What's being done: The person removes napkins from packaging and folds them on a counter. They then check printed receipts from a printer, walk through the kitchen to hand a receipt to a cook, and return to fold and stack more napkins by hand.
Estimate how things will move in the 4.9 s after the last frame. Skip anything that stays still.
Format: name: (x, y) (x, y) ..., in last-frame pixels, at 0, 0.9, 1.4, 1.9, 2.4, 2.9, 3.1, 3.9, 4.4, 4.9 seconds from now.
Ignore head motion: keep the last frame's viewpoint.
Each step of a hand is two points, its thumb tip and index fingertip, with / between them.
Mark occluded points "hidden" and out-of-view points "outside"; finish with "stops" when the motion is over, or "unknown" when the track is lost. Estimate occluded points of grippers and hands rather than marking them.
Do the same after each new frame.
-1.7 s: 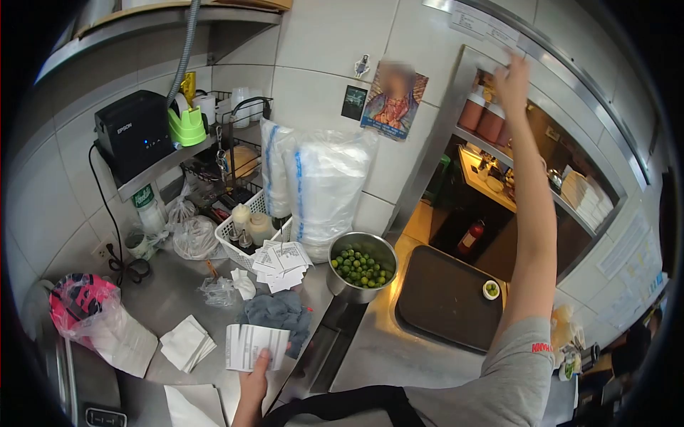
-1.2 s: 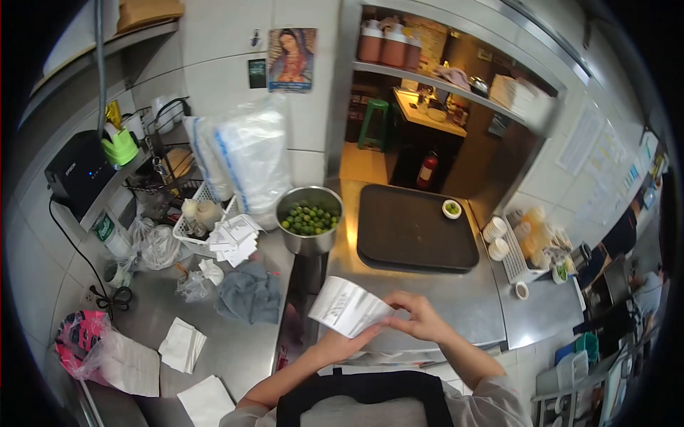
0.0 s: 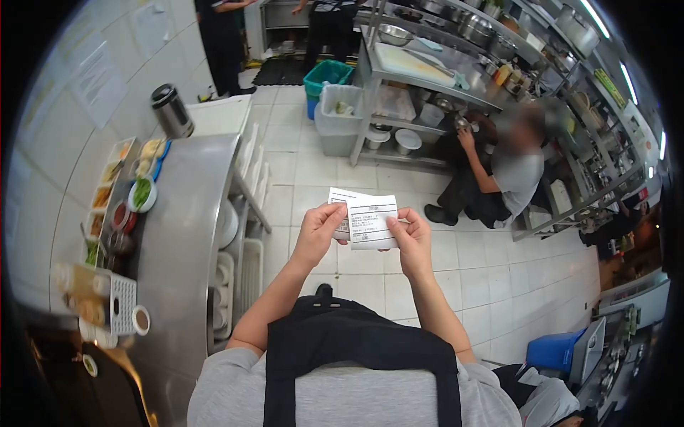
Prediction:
white printed receipt: (373, 222) (429, 80) outside outside hidden hidden hidden hidden hidden hidden
white printed receipt: (340, 205) (416, 69) (380, 38) (376, 32) (466, 80) (540, 173) (554, 199) (589, 273) (595, 248) (616, 247)
left hand: (342, 205)/(354, 208) (418, 74)/(419, 75) (377, 37)/(379, 37) (373, 33)/(375, 31) (457, 81)/(463, 76) (527, 170)/(540, 170) (543, 197)/(553, 197) (587, 268)/(589, 270) (591, 240)/(591, 241) (612, 237)/(612, 237)
right hand: (390, 213)/(389, 215) (439, 82)/(441, 80) outside outside (481, 81)/(484, 78) (536, 186)/(538, 186) (555, 210)/(556, 208) (589, 281)/(588, 278) (598, 253)/(596, 250) (616, 253)/(614, 253)

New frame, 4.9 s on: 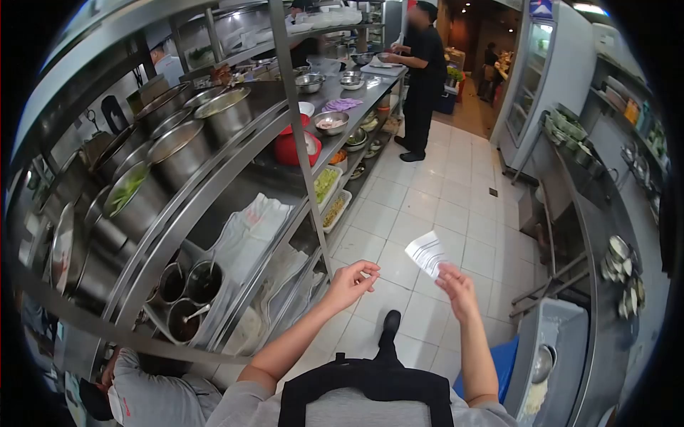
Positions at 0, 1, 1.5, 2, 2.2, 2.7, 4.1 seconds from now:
white printed receipt: (429, 254) (280, 6) (274, 3) hidden hidden hidden hidden
left hand: (373, 275)/(376, 268) (332, 272)/(327, 278) (413, 285)/(413, 295) (423, 269)/(423, 280) (436, 287)/(436, 295) (442, 361)/(441, 364) outside
right hand: (442, 272)/(437, 265) (296, 3)/(279, 13) (293, 5)/(276, 10) (287, 7)/(276, 4) (338, 45)/(318, 35) (339, 302)/(333, 303) outside

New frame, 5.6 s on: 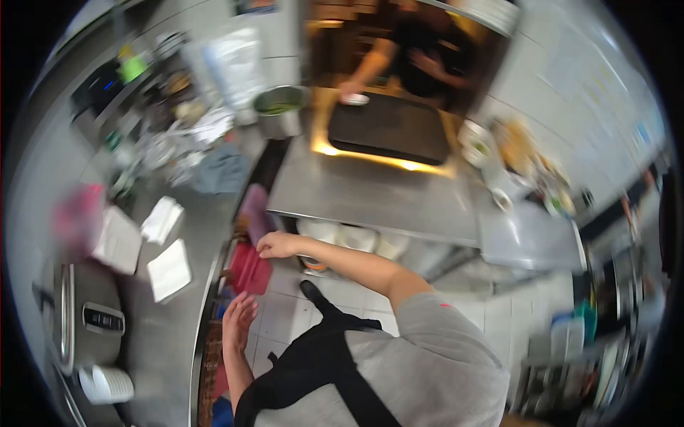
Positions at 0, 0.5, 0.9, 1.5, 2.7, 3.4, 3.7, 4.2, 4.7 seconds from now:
stack of folded white napkins: (162, 220) (160, 221) (168, 231) (171, 211) (166, 207) (166, 208) (167, 209) (169, 219) (176, 214)
left hand: (238, 300)/(243, 291) (183, 238)/(189, 234) (160, 226)/(172, 226) (166, 210)/(159, 220) (166, 203)/(149, 204) (164, 214)/(146, 209) (162, 210)/(150, 208) (146, 215)/(147, 218) (166, 223)/(153, 217)
right hand: (261, 254)/(260, 249) (162, 201)/(160, 198) (162, 217)/(162, 211) (173, 211)/(167, 205) (157, 180)/(153, 184) (153, 182)/(150, 186) (158, 181)/(154, 185) (164, 210)/(164, 206) (174, 204)/(163, 186)

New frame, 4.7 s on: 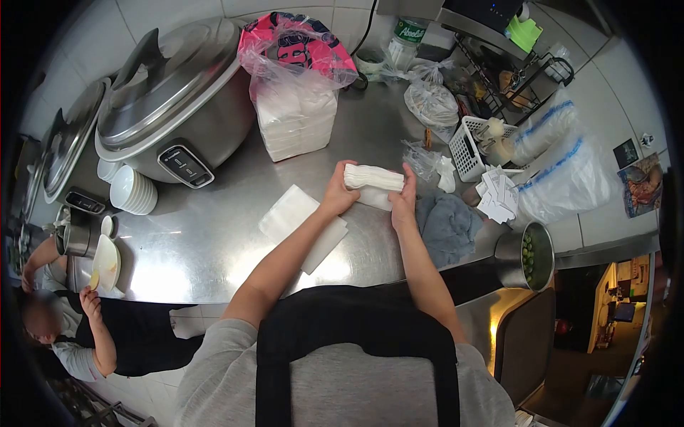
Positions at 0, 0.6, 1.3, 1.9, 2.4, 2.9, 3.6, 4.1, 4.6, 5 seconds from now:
stack of folded white napkins: (373, 184) (369, 183) (370, 183) (371, 185) (371, 185) (357, 163) (364, 165) stops
thin pile of unfolded white napkins: (299, 225) (299, 225) (299, 225) (299, 225) (299, 225) (299, 225) (302, 228) (331, 229) (342, 242) (342, 242)
white paper napkin: hidden hidden hidden hidden hidden (301, 226) (302, 227) (330, 229) (332, 225) (330, 221)
left hand: (358, 188)/(357, 162) (351, 172)/(332, 151) (347, 202)/(366, 163) (368, 177)/(371, 156) (368, 172)/(371, 149) (275, 210)/(271, 186) (317, 275)/(305, 232) (331, 272)/(328, 240) (316, 240)/(316, 236) (309, 229)/(301, 235)
right hand: (387, 193)/(401, 158) (394, 175)/(411, 160) (381, 210)/(379, 155) (373, 174)/(383, 155) (371, 167)/(378, 148) (365, 166)/(366, 138) (338, 248)/(318, 225) (363, 246)/(352, 238) (351, 218)/(351, 217) (341, 201)/(348, 200)

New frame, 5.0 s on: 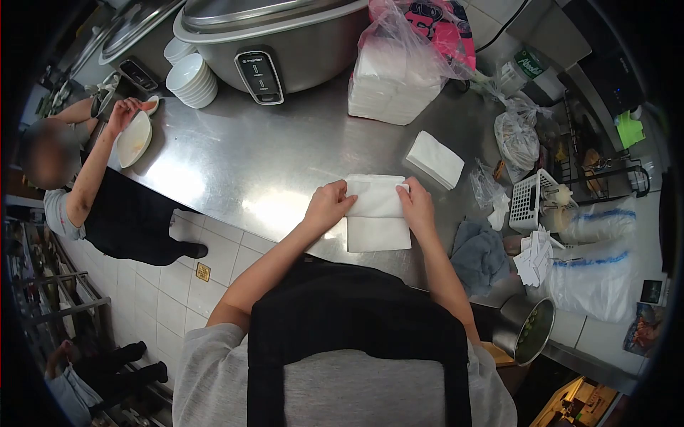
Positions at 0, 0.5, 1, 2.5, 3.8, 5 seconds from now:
white paper napkin: (377, 197) (376, 197) (377, 196) (375, 192) (440, 156) (438, 157)
left hand: (354, 195)/(343, 197) (351, 192)/(342, 182) (384, 202)/(385, 174) (358, 210)/(367, 196) (423, 141)/(419, 121) (396, 177)/(406, 160)
right hand: (397, 184)/(404, 186) (395, 183)/(404, 189) (395, 184)/(403, 186) (391, 203)/(385, 193) (452, 168)/(467, 159) (404, 230)/(403, 215)

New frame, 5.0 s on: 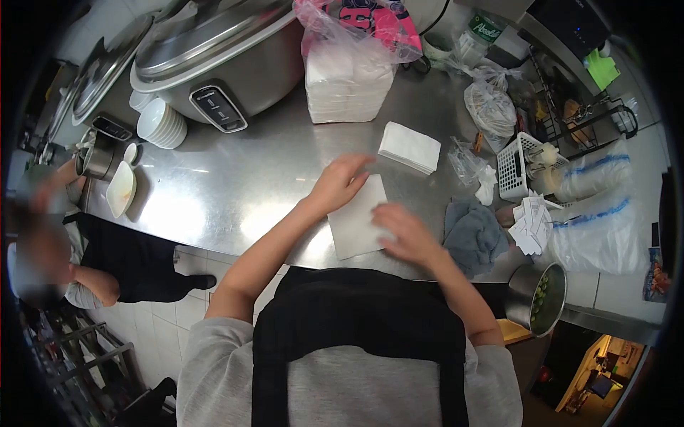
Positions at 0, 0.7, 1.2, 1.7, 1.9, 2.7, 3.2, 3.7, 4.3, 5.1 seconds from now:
white paper napkin: (359, 216) (356, 211) (356, 212) (357, 203) (356, 197) (357, 197) (357, 194) (351, 199) (359, 194) (411, 146)
left hand: (367, 175)/(373, 156) (333, 245)/(337, 237) (333, 238)/(340, 232) (327, 208)/(325, 198) (332, 209)/(315, 177) (333, 196)/(338, 170) (366, 204)/(355, 170) (338, 247)/(339, 213) (351, 199)/(355, 191) (391, 139)/(383, 126)
right hand: (387, 226)/(381, 211) (374, 232)/(373, 231) (376, 233)/(373, 231) (371, 204)/(371, 200) (369, 187)/(374, 184) (365, 181)/(377, 180) (368, 213)/(367, 195) (377, 217)/(372, 195) (400, 202)/(398, 190) (428, 153)/(442, 141)

